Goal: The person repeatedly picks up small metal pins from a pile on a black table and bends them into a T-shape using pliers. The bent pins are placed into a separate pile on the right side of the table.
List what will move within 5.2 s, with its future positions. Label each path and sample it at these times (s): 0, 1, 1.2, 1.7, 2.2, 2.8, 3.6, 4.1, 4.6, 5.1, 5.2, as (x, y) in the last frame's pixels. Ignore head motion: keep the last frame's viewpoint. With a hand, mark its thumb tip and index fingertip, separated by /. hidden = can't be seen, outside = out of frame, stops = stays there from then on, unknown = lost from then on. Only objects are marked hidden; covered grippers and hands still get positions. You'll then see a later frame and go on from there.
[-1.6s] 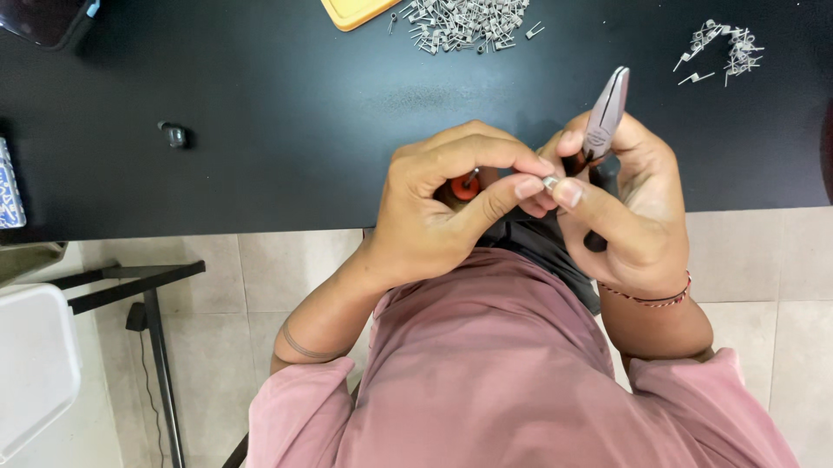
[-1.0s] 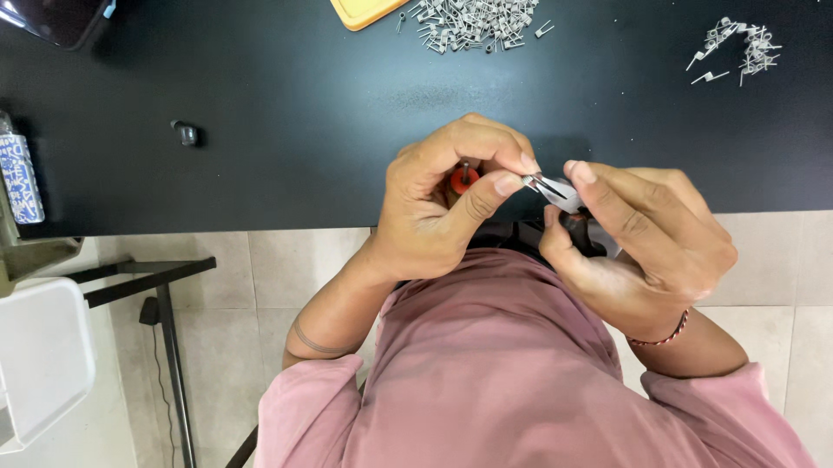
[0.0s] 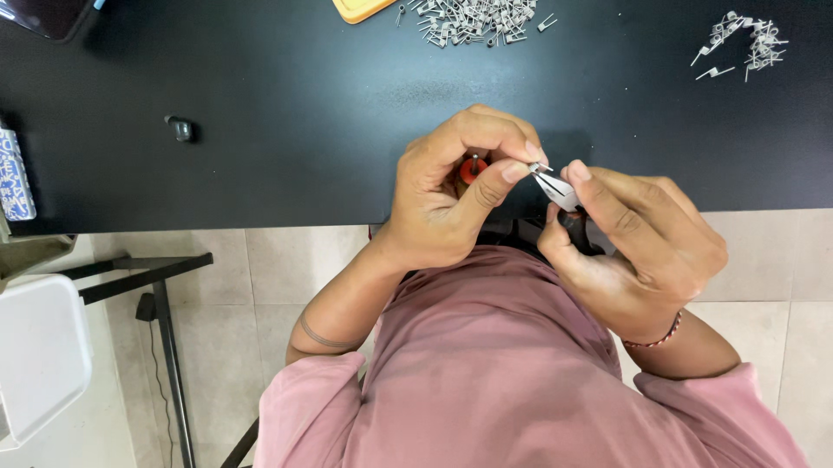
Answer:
black-handled flat-nose pliers: (570, 211) (626, 186) (723, 128) (747, 81) (677, 141) (644, 154) (600, 142) (586, 146) stops
wooden-handled rod tool with orange collar: (474, 170) (446, 122) (450, 119) (484, 133) (495, 147) (508, 164) (473, 170) (478, 176) stops
small coiled metal pin: (713, 72) (713, 72) (713, 72) (660, 104) (613, 132) (573, 124) (528, 152) (534, 162) stops
left hand: (520, 165)/(526, 159) (481, 86)/(454, 5) (487, 109)/(468, 16) (520, 139)/(524, 82) (567, 171)/(590, 132) (545, 152)/(563, 112) (523, 157)/(532, 142) (528, 167)/(538, 149) stops
right hand: (566, 186)/(575, 172) (612, 170)/(636, 131) (691, 139)/(734, 94) (721, 70)/(740, 103) (603, 135)/(610, 134) (572, 145)/(591, 127) (574, 158)/(576, 121) (566, 165)/(572, 126) stops

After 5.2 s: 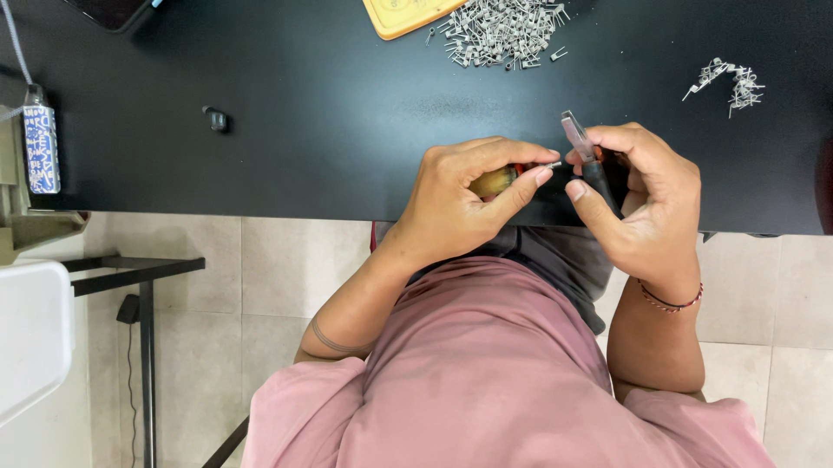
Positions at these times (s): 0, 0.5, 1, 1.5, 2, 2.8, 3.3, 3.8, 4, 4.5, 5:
black-handled flat-nose pliers: (590, 161) (588, 162) (589, 162) (588, 162) (589, 161) (587, 161) (588, 161) (589, 161) (612, 157) (598, 172) (594, 168)
wooden-handled rod tool with orange collar: (500, 179) (500, 180) (499, 180) (498, 181) (498, 181) (497, 181) (497, 181) (491, 173) (477, 149) (492, 156) (493, 165)
small coiled metal pin: (554, 164) (554, 165) (554, 166) (553, 166) (553, 166) (553, 166) (553, 166) (547, 156) (530, 114) (548, 121) (550, 103)
left hand: (546, 174)/(554, 156) (546, 174)/(554, 159) (546, 174)/(554, 159) (544, 174)/(553, 159) (545, 174)/(553, 159) (544, 174)/(553, 159) (544, 175)/(553, 160) (538, 165)/(546, 147) (526, 132)/(534, 110) (540, 145)/(550, 113) (534, 119)/(545, 102)
right hand: (571, 179)/(580, 147) (570, 179)/(581, 145) (569, 179)/(581, 145) (569, 179)/(582, 145) (569, 180)/(581, 147) (571, 179)/(580, 145) (570, 179)/(581, 145) (571, 177)/(581, 143) (592, 173)/(592, 139) (574, 169)/(580, 150) (575, 169)/(580, 153)

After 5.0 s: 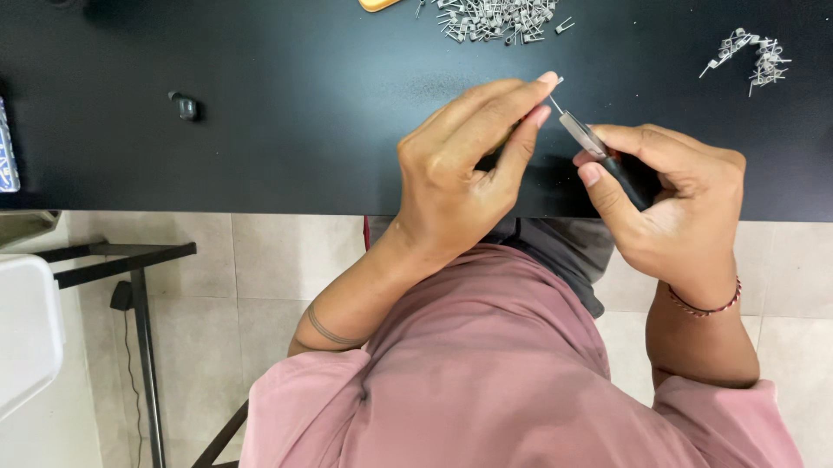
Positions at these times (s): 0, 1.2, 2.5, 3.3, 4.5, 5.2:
black-handled flat-nose pliers: (603, 155) (611, 166) (606, 176) stops
small coiled metal pin: (556, 83) (557, 116) (558, 138) (564, 130) (554, 119) (556, 137)
left hand: (539, 103)/(552, 85) (533, 135)/(555, 114) (549, 143)/(568, 134) (555, 159)/(572, 115) (535, 143)/(548, 114) (539, 144)/(570, 133)
right hand: (582, 157)/(588, 138) (589, 166)/(584, 152) (581, 174)/(579, 158) stops

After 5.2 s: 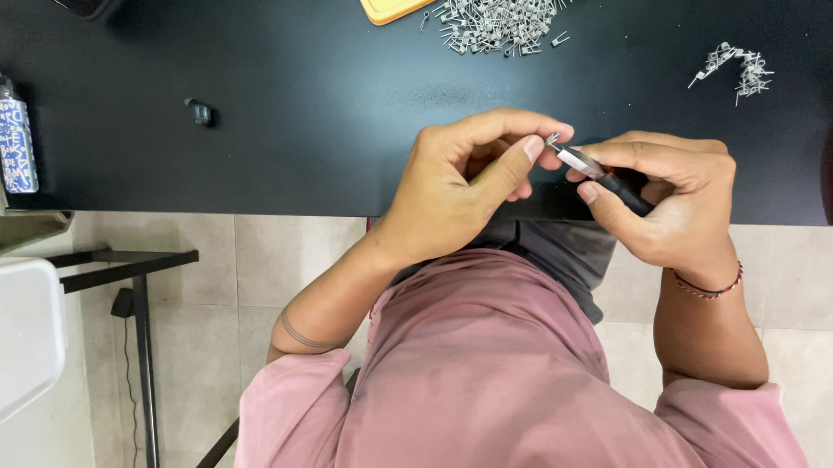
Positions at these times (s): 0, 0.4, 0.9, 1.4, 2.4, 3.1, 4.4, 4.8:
black-handled flat-nose pliers: (600, 175) (595, 180) (628, 207) (624, 200) (631, 204) (607, 193) (606, 188) (595, 207)
wooden-handled rod tool with orange collar: (487, 166) (492, 165) (495, 198) (507, 196) (497, 227) (492, 171) (485, 160) (480, 166)
small coiled metal pin: (552, 139) (546, 141) (562, 165) (562, 171) (555, 184) (548, 173) (555, 166) (549, 171)
left hand: (536, 144)/(565, 134) (535, 142)/(552, 132) (542, 168)/(554, 148) (554, 175)/(552, 161) (537, 186)/(536, 178) (538, 169)/(546, 162) stops
right hand: (576, 174)/(573, 160) (573, 182)/(569, 166) (601, 198)/(611, 168) (599, 187)/(613, 166) (597, 207)/(598, 176) (579, 188)/(587, 160) (579, 205)/(581, 161) (583, 183)/(594, 169)

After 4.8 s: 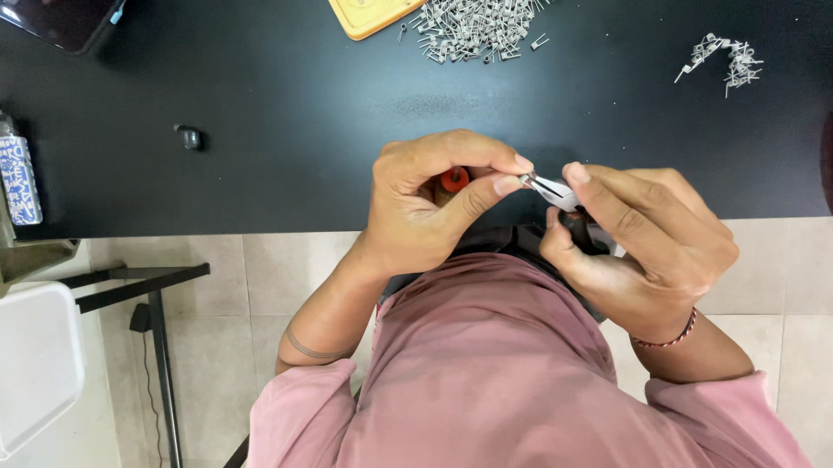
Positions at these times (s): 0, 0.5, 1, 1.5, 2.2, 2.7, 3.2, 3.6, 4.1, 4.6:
black-handled flat-nose pliers: (577, 212) (583, 213) (575, 207) (747, 113) (739, 102) (658, 153) (589, 167) stops
wooden-handled rod tool with orange collar: (454, 179) (453, 171) (450, 161) (451, 128) (479, 158) (535, 167) (472, 160) (482, 166) (480, 163) (478, 160)
small coiled metal pin: (526, 179) (521, 170) (525, 141) hidden hidden hidden hidden hidden hidden hidden
small coiled metal pin: (686, 69) (686, 69) (686, 69) (686, 69) (628, 108) (588, 135) (530, 114) (535, 117) (533, 102) (535, 122)
left hand: (518, 177)/(520, 167) (512, 167)/(513, 160) (513, 142)/(513, 137) (465, 109)/(465, 57) (520, 153)/(533, 98) (564, 169)/(579, 123) (519, 141)/(531, 112) (520, 137)/(529, 107) (515, 117)/(524, 105) (523, 149)/(520, 113)
right hand: (565, 188)/(571, 175) (574, 199)/(576, 178) (566, 195)/(571, 169) (731, 127)/(739, 99) (708, 76)/(733, 111) (586, 131)/(598, 133) (567, 175)/(570, 125) (563, 170)/(570, 132) (567, 171)/(569, 137) (571, 173)/(574, 142)

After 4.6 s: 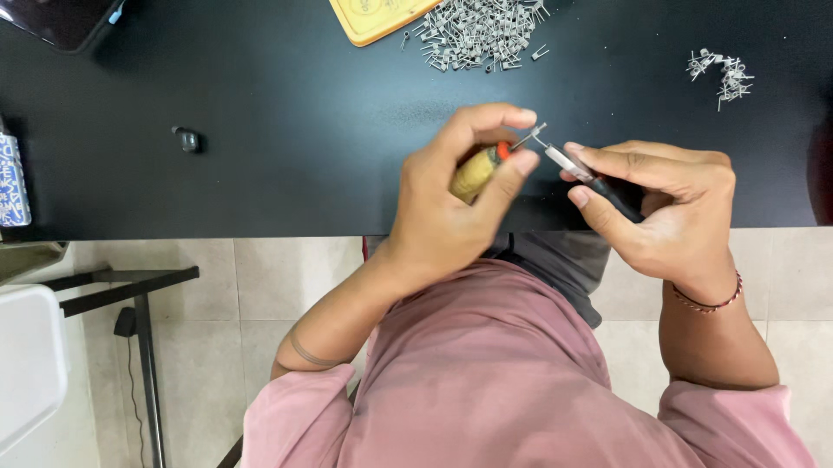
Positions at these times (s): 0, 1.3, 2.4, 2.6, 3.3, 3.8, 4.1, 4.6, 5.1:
black-handled flat-nose pliers: (588, 178) (590, 177) (580, 186) (580, 191) (619, 217) (614, 205) (615, 213) (601, 199) (591, 191)
wooden-handled rod tool with orange collar: (482, 168) (483, 185) (481, 178) (484, 185) (494, 212) (500, 200) (499, 248) (476, 195) (478, 194)
small coiled metal pin: (538, 131) (541, 141) (534, 154) (531, 149) (550, 187) (543, 186) (547, 205) (534, 176) (542, 168)
left hand: (527, 158)/(524, 123) (520, 156)/(542, 118) (524, 153)/(539, 142) (515, 148)/(528, 138) (540, 189)/(544, 176) (536, 191)/(533, 184) (536, 207)/(540, 205) (526, 178)/(532, 170) (530, 170)/(539, 165)
right hand: (570, 182)/(574, 152) (566, 180)/(571, 148) (557, 191)/(564, 159) (563, 199)/(564, 163) (592, 206)/(616, 182) (588, 196)/(602, 174) (581, 215)/(590, 185) (573, 197)/(587, 165) (565, 199)/(570, 158)

